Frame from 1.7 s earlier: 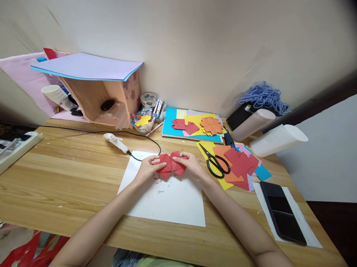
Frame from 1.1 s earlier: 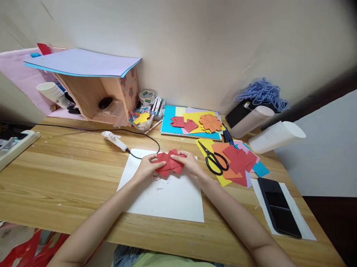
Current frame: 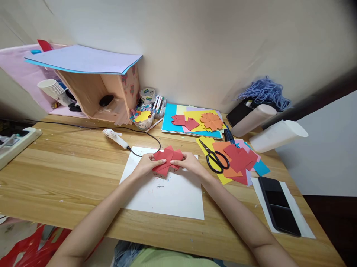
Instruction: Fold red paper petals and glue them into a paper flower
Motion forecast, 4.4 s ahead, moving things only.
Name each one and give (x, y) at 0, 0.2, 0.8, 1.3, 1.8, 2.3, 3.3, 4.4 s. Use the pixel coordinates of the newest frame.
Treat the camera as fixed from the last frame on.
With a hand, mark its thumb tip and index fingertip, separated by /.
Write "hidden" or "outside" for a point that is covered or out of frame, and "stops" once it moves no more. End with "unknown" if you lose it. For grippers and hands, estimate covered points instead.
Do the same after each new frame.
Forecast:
red folded paper petal: (161, 163) (160, 163) (161, 168) (161, 168) (162, 170) (162, 170) (148, 152) (132, 162)
red folded paper petal: (175, 157) (174, 157) (174, 163) (174, 163) (176, 167) (176, 169) (158, 143) (147, 155)
left hand: (166, 160)/(165, 162) (166, 161)/(165, 162) (169, 165)/(164, 166) (169, 165)/(165, 166) (170, 168)/(167, 168) (170, 169)/(166, 170) (155, 149)/(152, 150) (139, 160)/(138, 161)
right hand: (172, 162)/(175, 164) (171, 162)/(174, 163) (169, 160)/(172, 159) (173, 155)/(173, 154) (174, 154)/(170, 155) (172, 158)/(172, 158) (185, 149)/(185, 145) (145, 109)/(145, 115)

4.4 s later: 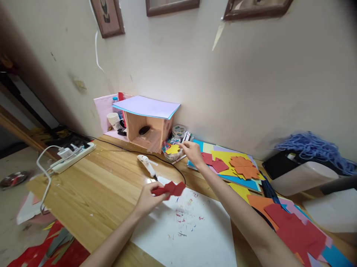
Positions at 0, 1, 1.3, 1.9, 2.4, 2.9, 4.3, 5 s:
red folded paper petal: (162, 192) (126, 189) (120, 188) (123, 187) (122, 186) (123, 186) (124, 186) (126, 185)
red folded paper petal: (176, 189) (132, 183) (132, 184) (131, 186) (131, 186) (131, 186) (132, 184) (134, 184)
white hot glue gun: (147, 164) (146, 163) (149, 168) (145, 179) (144, 179) (144, 180) (148, 177) (151, 174)
left hand: (169, 192)/(167, 193) (126, 192)/(128, 193) (128, 191)/(129, 195) (126, 190)/(128, 191) (126, 190)/(128, 191) (126, 189)/(128, 191) (129, 186)/(128, 191) (131, 185)/(127, 193)
right hand: (180, 144)/(179, 148) (146, 169)/(148, 172) (150, 176)/(153, 183) (148, 185)/(148, 194) (147, 186)/(150, 194) (146, 186)/(151, 193) (149, 183)/(147, 191) (152, 179)/(149, 186)

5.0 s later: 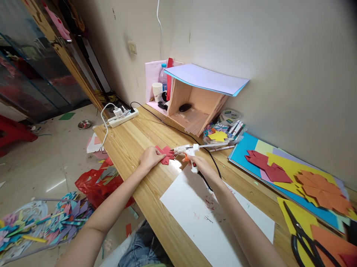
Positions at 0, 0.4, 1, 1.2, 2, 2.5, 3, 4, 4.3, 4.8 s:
red folded paper petal: (161, 153) (161, 153) (163, 156) (164, 156) (163, 157) (160, 156) (157, 154) (170, 169) (206, 177) (234, 178)
red folded paper petal: (168, 154) (168, 154) (169, 154) (169, 153) (169, 153) (168, 154) (167, 155) (188, 168) (232, 182) (263, 188)
white hot glue gun: (188, 151) (189, 150) (189, 149) (189, 149) (191, 147) (176, 135) stops
left hand: (165, 155)/(160, 160) (166, 155)/(159, 161) (162, 158)/(158, 161) (166, 154)/(159, 160) (161, 150)/(163, 152) (157, 149)/(159, 150) (153, 146)/(156, 147) (171, 170)/(176, 171) (217, 168)/(213, 173) (251, 180)/(244, 179)
right hand: (189, 156)/(183, 162) (190, 155)/(184, 161) (190, 155)/(185, 160) (190, 154)/(184, 159) (192, 152)/(187, 157) (176, 140)/(176, 143) (183, 148)/(186, 142) (195, 167)/(191, 167) (236, 180)/(235, 181) (272, 188)/(266, 189)

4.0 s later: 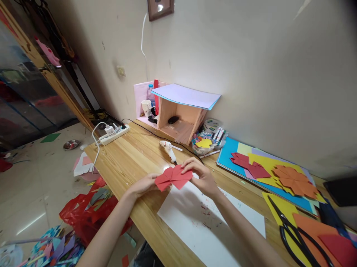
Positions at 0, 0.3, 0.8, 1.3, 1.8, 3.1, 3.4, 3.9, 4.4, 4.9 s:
red folded paper petal: (165, 179) (198, 182) (221, 180) (223, 175) (222, 168) (226, 155) (227, 155) (226, 160) (226, 161) (229, 165)
red folded paper petal: (181, 176) (219, 183) (245, 185) (235, 168) (233, 161) (232, 163) (234, 163) (233, 169) (233, 170) (237, 173)
red folded paper petal: (240, 160) (240, 160) (240, 160) (240, 160) (242, 153) (247, 151) (247, 151) (243, 154) (243, 154) (248, 160)
left hand: (166, 181)/(171, 181) (205, 173)/(203, 178) (234, 179)/(230, 179) (230, 169)/(225, 168) (228, 161)/(224, 161) (228, 152)/(225, 149) (230, 152)/(227, 150) (227, 149)/(225, 147) (228, 151)/(224, 151) (229, 150)/(229, 160)
right hand: (186, 174)/(182, 174) (222, 181)/(221, 182) (251, 183)/(246, 185) (251, 168)/(252, 159) (250, 155)/(245, 153) (259, 153)/(257, 160) (259, 153)/(257, 158) (255, 155)/(256, 161) (256, 155)/(257, 162) (253, 156)/(247, 156)

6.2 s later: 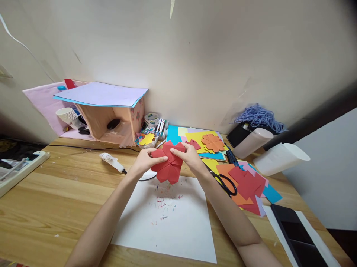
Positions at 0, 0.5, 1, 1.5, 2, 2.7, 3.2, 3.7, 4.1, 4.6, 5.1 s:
red folded paper petal: (162, 166) (121, 187) (87, 197) (85, 198) (85, 197) (85, 198) (86, 197) (85, 197) (86, 197) (87, 196) (90, 194)
red folded paper petal: (172, 173) (133, 184) (102, 201) (103, 199) (102, 202) (102, 202) (103, 201) (103, 201) (104, 200) (105, 200) (106, 198)
red folded paper petal: (175, 154) (138, 176) (103, 192) (102, 191) (98, 190) (97, 191) (98, 191) (98, 190) (100, 190) (101, 190) (105, 189)
white hot glue gun: (112, 162) (112, 162) (112, 162) (114, 164) (118, 185) (118, 185) (117, 185) (118, 184) (119, 182) (119, 182) (122, 175)
left hand: (167, 159)/(164, 157) (126, 189)/(127, 186) (91, 218)/(101, 202) (98, 204)/(101, 204) (95, 202)/(100, 203) (96, 202)/(101, 202) (96, 202)/(101, 202) (96, 202)/(101, 202) (99, 202)/(102, 202) (101, 198)/(103, 201) (102, 197)/(103, 201)
right hand: (173, 149)/(174, 151) (163, 157)/(162, 155) (125, 174)/(127, 167) (113, 174)/(113, 171) (120, 194)/(119, 198) (121, 193)/(125, 198) (121, 193)/(126, 197) (121, 193)/(122, 198) (122, 192)/(123, 198) (122, 190)/(122, 197) (125, 183)/(125, 189)

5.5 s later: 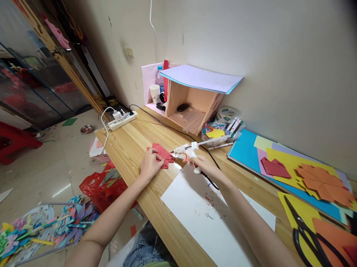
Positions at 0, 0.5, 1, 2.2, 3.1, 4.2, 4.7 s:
red folded paper petal: (157, 151) (157, 152) (156, 152) (155, 159) (207, 179) (246, 168) (247, 160)
red folded paper petal: (166, 162) (166, 161) (164, 162) (161, 169) (215, 176) (256, 183) (257, 174)
red folded paper petal: (167, 154) (167, 155) (167, 156) (167, 162) (229, 171) (269, 162) (263, 152)
white hot glue gun: (187, 151) (187, 150) (185, 139) (174, 137) stops
left hand: (163, 159)/(162, 162) (163, 160)/(162, 162) (160, 161)/(161, 161) (160, 162)/(154, 144) (195, 169)/(204, 151) (262, 162)/(251, 163) (257, 153)/(251, 151)
right hand: (188, 159)/(185, 163) (188, 157)/(184, 162) (182, 147)/(182, 149) (173, 166)/(177, 159) (236, 172)/(229, 170) (300, 162)/(294, 151) (279, 166)/(287, 161)

